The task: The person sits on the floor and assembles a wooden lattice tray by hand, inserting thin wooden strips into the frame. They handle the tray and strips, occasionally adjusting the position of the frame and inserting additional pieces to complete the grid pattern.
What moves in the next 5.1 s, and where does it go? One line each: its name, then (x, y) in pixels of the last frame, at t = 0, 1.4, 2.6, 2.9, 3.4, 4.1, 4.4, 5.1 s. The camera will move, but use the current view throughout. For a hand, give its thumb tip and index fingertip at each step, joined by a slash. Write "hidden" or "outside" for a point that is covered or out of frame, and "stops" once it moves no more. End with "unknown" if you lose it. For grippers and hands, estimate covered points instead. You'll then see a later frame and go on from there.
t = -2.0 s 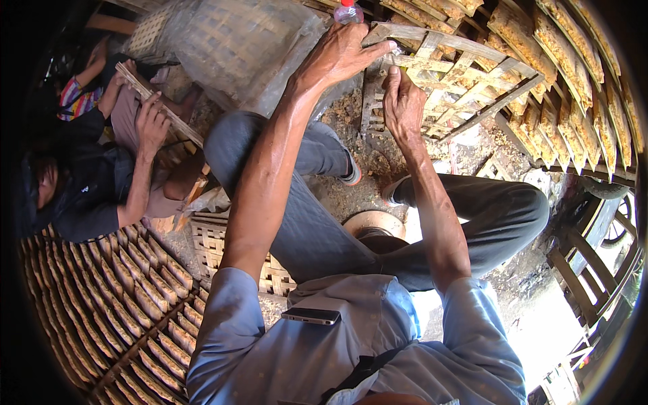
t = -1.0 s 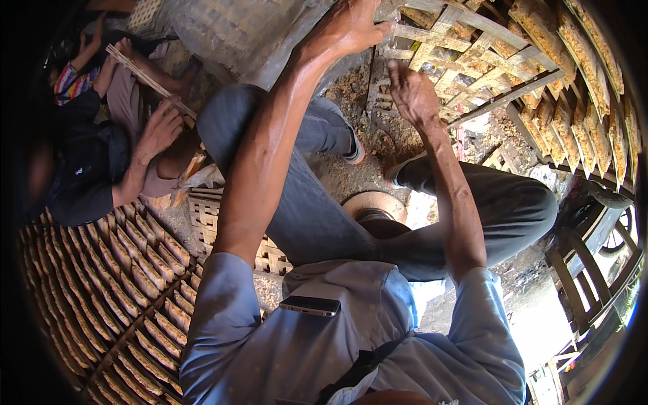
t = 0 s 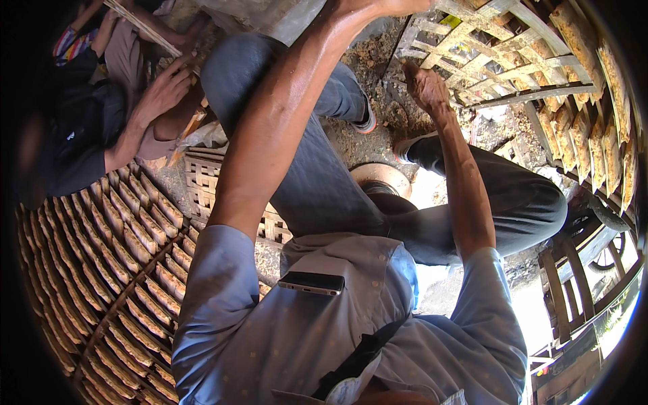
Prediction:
woven bamboo lattice tray: (486, 49) (480, 53) (477, 51) (478, 52) (470, 46) (482, 51) (473, 48) (469, 45)
left hand: outside (443, 12)/outside (436, 1)/outside outside (438, 3)/outside (449, 1)/outside outside outside
right hand: (408, 69)/(412, 71) (406, 75)/(405, 64) (391, 90)/(404, 95) (385, 86)/(385, 86) (388, 86)/(395, 90) (393, 88)/(400, 94) (371, 92)/(374, 96) (368, 98)/(371, 101)

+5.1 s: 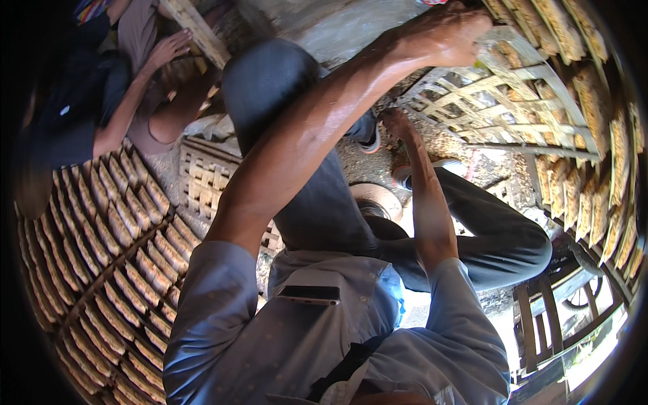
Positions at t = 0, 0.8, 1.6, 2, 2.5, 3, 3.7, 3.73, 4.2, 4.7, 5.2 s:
woven bamboo lattice tray: (498, 97) (510, 105) (561, 139) (559, 147) (569, 154) (571, 155) (572, 164) (572, 164) (556, 154) (564, 147) (568, 168)
thin twig with green leaves: hidden (555, 67) (583, 208) (571, 211) (584, 221) (581, 218) (581, 215) (580, 215) (578, 213) (569, 222) (565, 219)
left hand: (479, 44)/(471, 26) (469, 43)/(464, 13) (442, 32)/(459, 6) (443, 29)/(448, 15) (476, 37)/(468, 28) (507, 89)/(500, 37) (511, 81)/(497, 60) (511, 77)/(497, 58) (514, 48)/(499, 57) (487, 120)/(518, 25) (492, 106)/(509, 33)
right hand: (380, 117)/(381, 120) (556, 80)/(560, 67) (636, 224)/(634, 208) (626, 237)/(624, 225) (628, 238)/(623, 225) (631, 233)/(630, 216) (633, 223)/(628, 208) (633, 223)/(628, 207) (633, 217)/(630, 203) (634, 227)/(635, 213) (611, 192)/(622, 200)

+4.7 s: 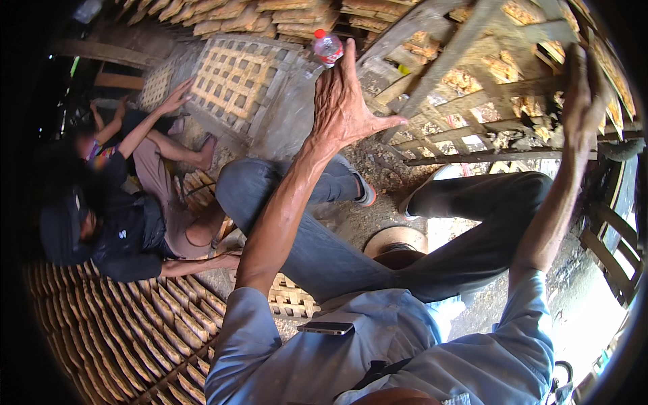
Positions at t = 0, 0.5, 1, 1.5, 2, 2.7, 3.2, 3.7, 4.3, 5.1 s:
woven bamboo lattice tray: (468, 79) (464, 92) (454, 100) (455, 74) (353, 36) (334, 34) (380, 39) (392, 90) (368, 106) (326, 55)
thin twig with green leaves: (532, 130) (505, 132) (512, 131) hidden hidden (513, 25) hidden hidden hidden hidden
left hand: (398, 122)/(347, 41) (395, 108)/(354, 50) (377, 102)/(370, 86) (367, 72)/(356, 67) (238, 65)/(264, 63) (233, 71)/(252, 70) (258, 69)/(283, 80) (236, 77)/(256, 68) (221, 67)/(234, 58) (211, 83)/(228, 78)
right hand: (580, 50)/(574, 40) (519, 58)/(533, 48) (529, 44)/(533, 39) (602, 73)/(594, 47) (496, 41)/(486, 16) (506, 26)/outside (521, 34)/(504, 46) (481, 42)/(476, 47) (466, 38)/(470, 21) (525, 39)/(513, 36)

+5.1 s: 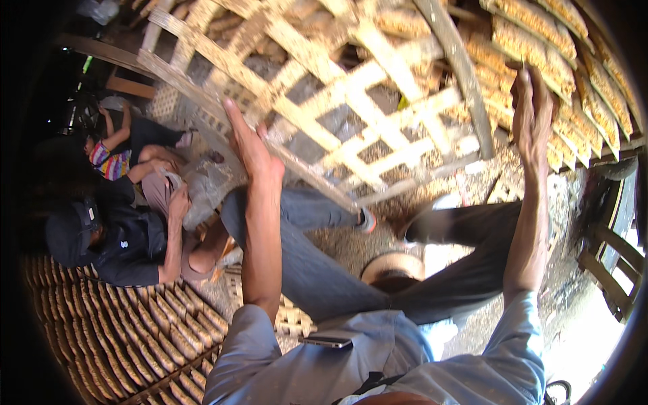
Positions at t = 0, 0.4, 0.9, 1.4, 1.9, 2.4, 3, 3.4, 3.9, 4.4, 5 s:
woven bamboo lattice tray: (334, 86) (353, 48) (379, 73) (374, 71) (367, 66) (375, 67) (379, 73) (372, 70) (366, 65) (366, 66) (375, 79)
thin twig with green leaves: hidden (491, 72) (499, 78) (477, 109) (482, 96) (526, 132) (541, 106) (514, 132) (520, 122) (526, 132) (527, 134)
left hand: (226, 107)/(241, 101) (256, 97)/(275, 111) (285, 103)/(295, 123) (280, 102)/(291, 120) (277, 102)/(289, 120) (280, 107)/(293, 116) (293, 107)/(301, 122) (289, 106)/(298, 118) (284, 108)/(294, 120) (285, 107)/(297, 119) (289, 103)/(300, 117)
right hand: (522, 72)/(512, 68) (500, 86)/(494, 68) (506, 90)/(502, 80) (477, 111)/(473, 106) (481, 95)/(482, 90) (519, 87)/(505, 71) (499, 84)/(500, 74) (478, 103)/(470, 92) (478, 101)/(470, 89) (482, 97)/(473, 85) (496, 98)/(489, 81)

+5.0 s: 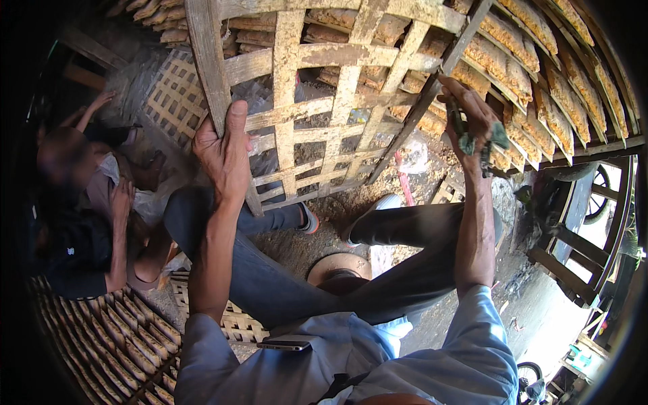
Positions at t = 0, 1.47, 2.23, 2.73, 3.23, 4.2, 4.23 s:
woven bamboo lattice tray: (326, 81) (334, 107) (332, 119) (327, 122) (322, 115) (329, 80) (331, 82)
thin twig with green leaves: (478, 140) (490, 107) hidden hidden hidden (348, 155) (349, 157)
left hand: (235, 102)/(245, 117) (246, 99)/(263, 110) (260, 93)/(282, 88) (256, 95)/(266, 82) (257, 98)/(277, 93) (250, 111)/(256, 134) (253, 112)/(258, 136)
right hand: (448, 104)/(443, 87) (473, 96)/(450, 93) unknown

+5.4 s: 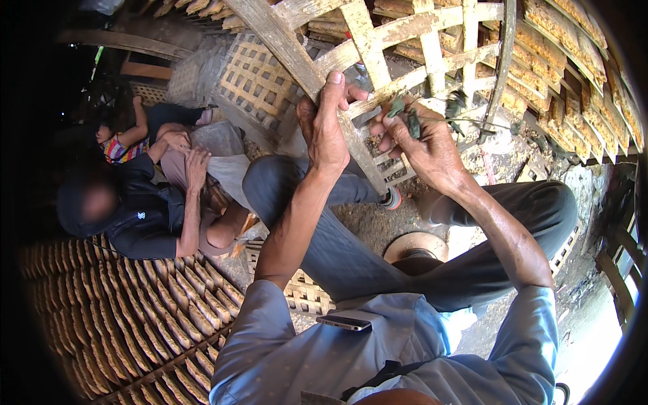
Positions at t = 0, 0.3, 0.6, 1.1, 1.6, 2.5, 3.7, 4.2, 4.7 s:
woven bamboo lattice tray: (410, 51) (423, 58) (422, 60) (422, 64) (423, 70) (409, 79) (408, 77) (435, 78) (429, 55)
thin twig with green leaves: (435, 117) (450, 105) (448, 115) (420, 128) (409, 126) (429, 142) (432, 149) (440, 150) (471, 142)
left hand: (332, 74)/(336, 105) (343, 76)/(344, 105) (346, 77)/(349, 108) (341, 78)/(345, 107) (345, 78)/(350, 109) (294, 72)/(315, 98) (300, 73)/(320, 98) (344, 75)/(367, 99) (364, 82)/(374, 103)
right hand: (391, 122)/(380, 117) (394, 123)/(384, 122) (393, 125)/(383, 123) (385, 129)/(376, 125) (389, 133)/(382, 133) (387, 152)/(374, 134) (386, 144)/(375, 140) (413, 122)/(393, 110) (432, 101)/(423, 91)

